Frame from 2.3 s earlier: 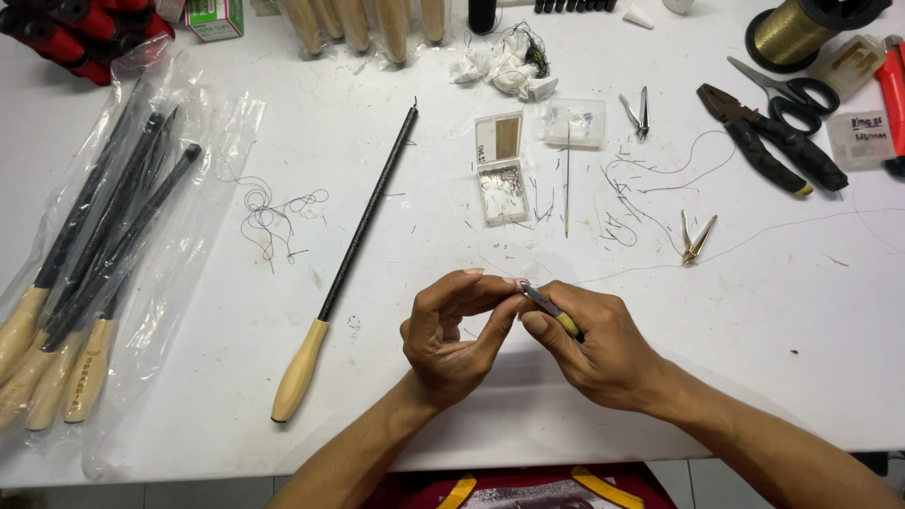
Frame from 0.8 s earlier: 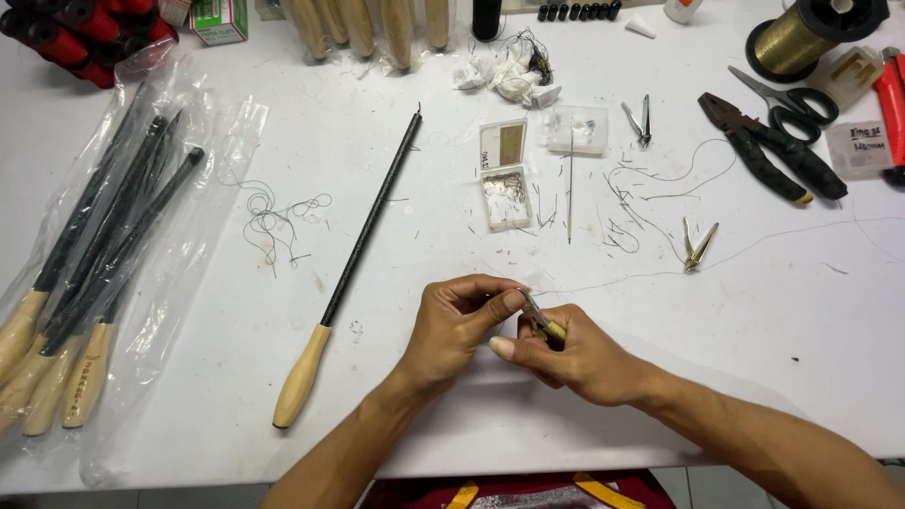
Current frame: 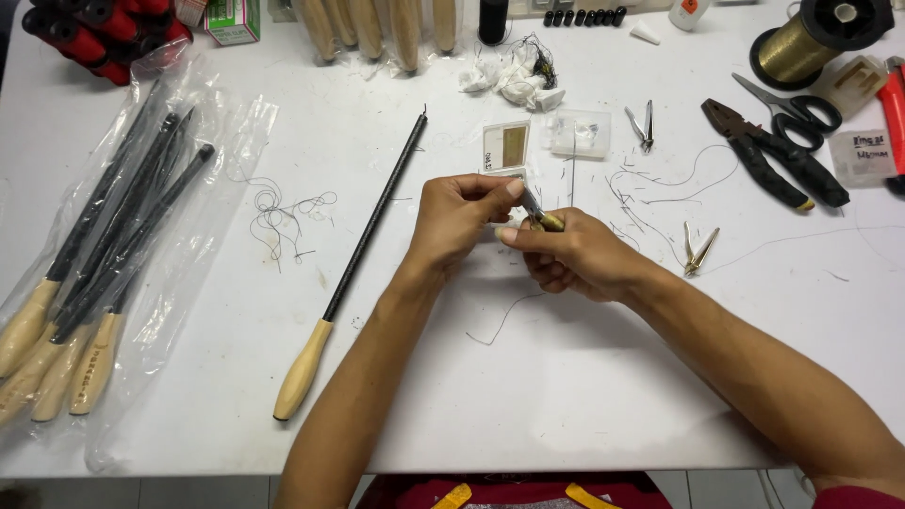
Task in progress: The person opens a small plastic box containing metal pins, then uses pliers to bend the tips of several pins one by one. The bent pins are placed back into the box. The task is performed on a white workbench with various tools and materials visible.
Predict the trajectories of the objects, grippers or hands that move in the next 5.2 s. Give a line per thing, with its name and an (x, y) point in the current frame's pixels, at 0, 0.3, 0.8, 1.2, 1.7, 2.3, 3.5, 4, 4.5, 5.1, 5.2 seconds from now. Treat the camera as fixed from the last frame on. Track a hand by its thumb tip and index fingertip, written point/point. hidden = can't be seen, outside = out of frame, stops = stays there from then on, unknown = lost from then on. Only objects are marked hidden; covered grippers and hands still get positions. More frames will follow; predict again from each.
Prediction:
small yellow-and-black pliers: (544, 219) (545, 215) (548, 220) (582, 251) (596, 269) (603, 268) (600, 269) (593, 272) (609, 271) (610, 281) (610, 281)
tiny metal pin: hidden hidden hidden hidden hidden hidden hidden (545, 265) (554, 279) (560, 292) (560, 292)
left hand: (524, 185)/(514, 183) (524, 183)/(513, 182) (527, 190)/(518, 179) (513, 215)/(515, 218) (494, 245)/(495, 242) (481, 245)/(488, 239) (504, 258)/(522, 243) (540, 267)/(546, 249) (548, 284)/(542, 254) (553, 298)/(551, 269) (553, 297)/(553, 270)
right hand: (505, 236)/(533, 255) (504, 230)/(529, 248) (509, 235)/(532, 252) (549, 266)/(579, 291) (565, 281)/(585, 308) (573, 277)/(589, 305) (570, 282)/(583, 308) (553, 282)/(546, 275) (563, 284)/(553, 282) (573, 300)/(561, 302) (570, 300)/(558, 302)

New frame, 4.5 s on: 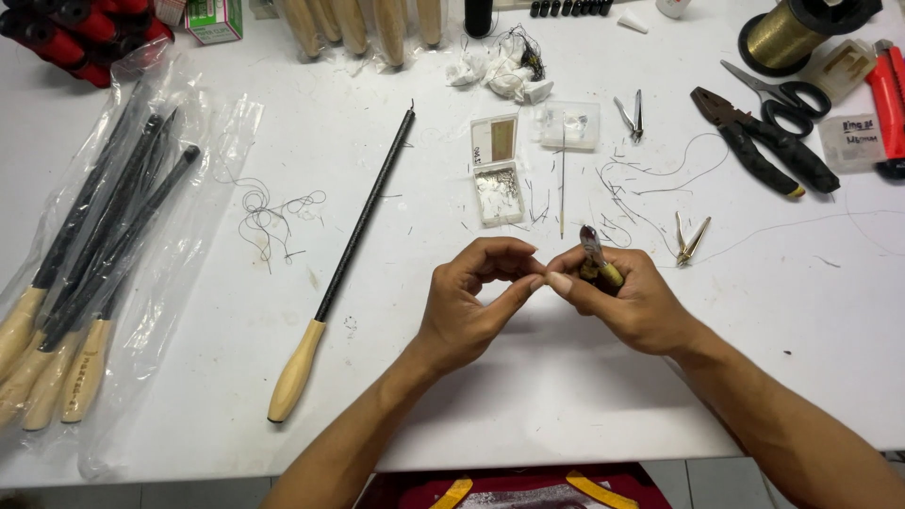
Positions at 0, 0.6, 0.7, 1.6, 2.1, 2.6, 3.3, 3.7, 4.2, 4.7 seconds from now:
small yellow-and-black pliers: (601, 266) (602, 276) (602, 276) (606, 274) (604, 275) (572, 298) (569, 309) stops
left hand: (539, 281)/(533, 252) (544, 296)/(542, 266) (545, 294)/(544, 268) (548, 293)/(540, 260) (544, 285)/(529, 250) (532, 289)/(509, 262) (538, 294)/(503, 271) (540, 298)/(503, 267) (540, 300)/(507, 272) (540, 300)/(509, 275)
right hand: (555, 280)/(545, 278) (565, 296)/(554, 299) (563, 296)/(551, 299) (564, 289)/(554, 297) (564, 285)/(547, 291) (545, 298)/(511, 265) (544, 311)/(535, 319) (544, 310)/(551, 335) (545, 315)/(528, 315) (546, 317)/(535, 323)

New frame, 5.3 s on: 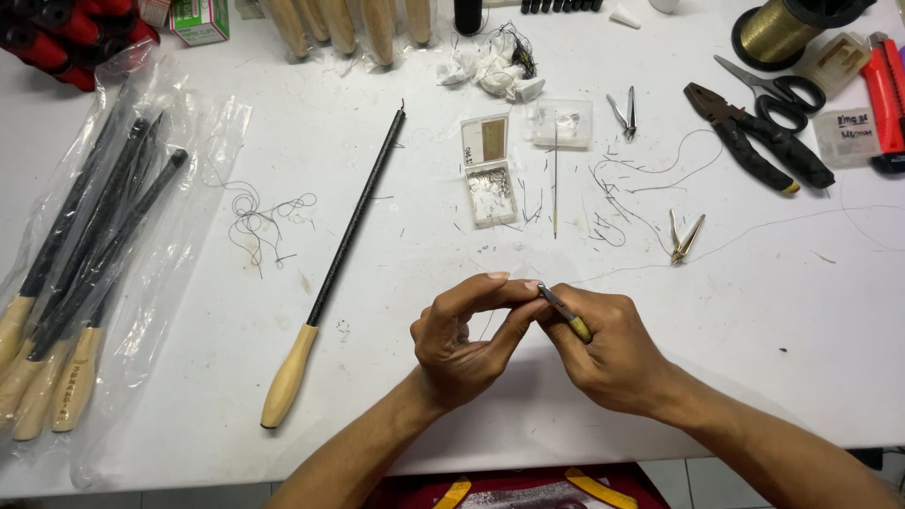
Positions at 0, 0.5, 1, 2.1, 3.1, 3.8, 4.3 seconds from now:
small yellow-and-black pliers: (568, 315) (570, 317) (557, 314) (524, 219) (541, 241) (586, 265) (588, 267)
tiny metal pin: (540, 288) (539, 286) (538, 278) (503, 182) hidden hidden hidden
left hand: (538, 307)/(506, 275) (541, 300)/(523, 265) (537, 287)/(540, 275) (506, 185)/(498, 183) (495, 193)/(494, 189) (472, 242)/(475, 241) (465, 244)/(474, 242)
right hand: (543, 306)/(537, 332) (533, 316)/(539, 344) (505, 332)/(545, 351) (483, 229)/(505, 251) (514, 253)/(506, 279) (555, 276)/(546, 299) (557, 276)/(548, 299)

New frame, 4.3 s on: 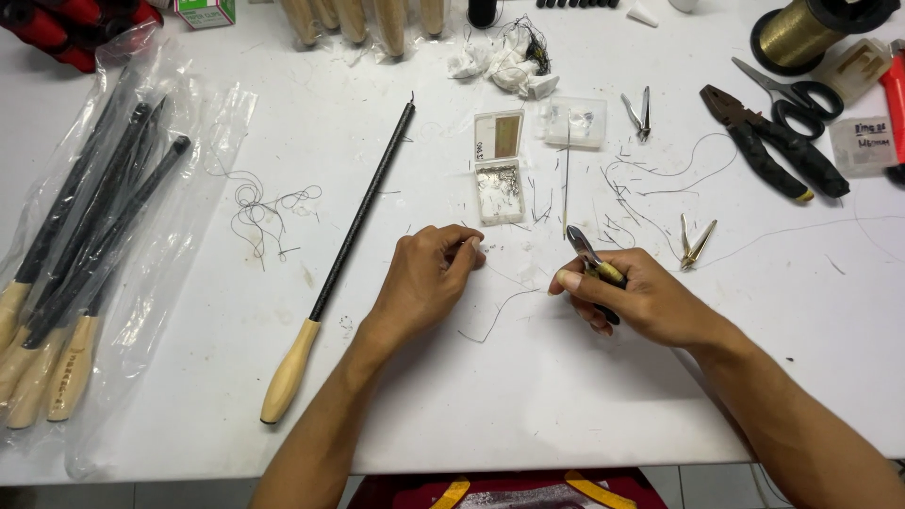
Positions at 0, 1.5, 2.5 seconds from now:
left hand: (473, 243)/(482, 241) (468, 212)/(475, 210) (461, 218)/(465, 206)

